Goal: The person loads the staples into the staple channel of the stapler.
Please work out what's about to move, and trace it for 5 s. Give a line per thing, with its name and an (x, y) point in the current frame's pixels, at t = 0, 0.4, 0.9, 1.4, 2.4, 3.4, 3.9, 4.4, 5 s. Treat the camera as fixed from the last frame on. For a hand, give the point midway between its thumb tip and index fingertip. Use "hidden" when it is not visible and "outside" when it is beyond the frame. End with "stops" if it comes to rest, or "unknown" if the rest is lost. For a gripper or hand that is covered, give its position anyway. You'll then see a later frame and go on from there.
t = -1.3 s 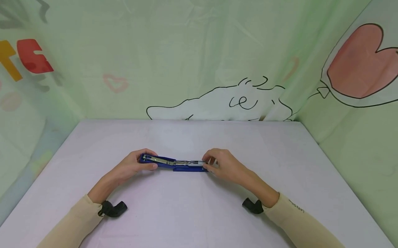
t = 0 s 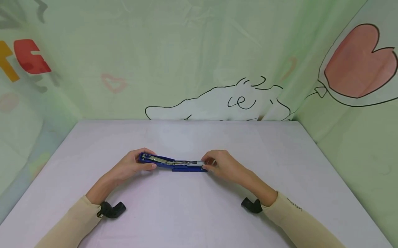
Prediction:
blue stapler: (174, 164) (174, 164) (174, 164) (176, 163) (178, 162) (181, 162) (183, 162) stops
left hand: (166, 161) (167, 160) (168, 159) (170, 158) (174, 157) (180, 157) (182, 156) (184, 156) (187, 156)

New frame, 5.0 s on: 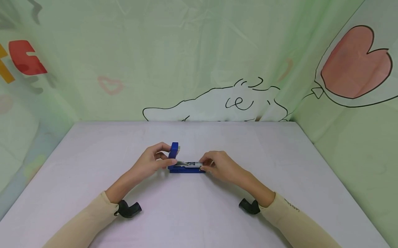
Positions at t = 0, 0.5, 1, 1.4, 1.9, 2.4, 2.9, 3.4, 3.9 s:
left hand: (184, 157) (186, 157) (188, 157) (189, 157) (192, 158) (193, 159) (195, 161) stops

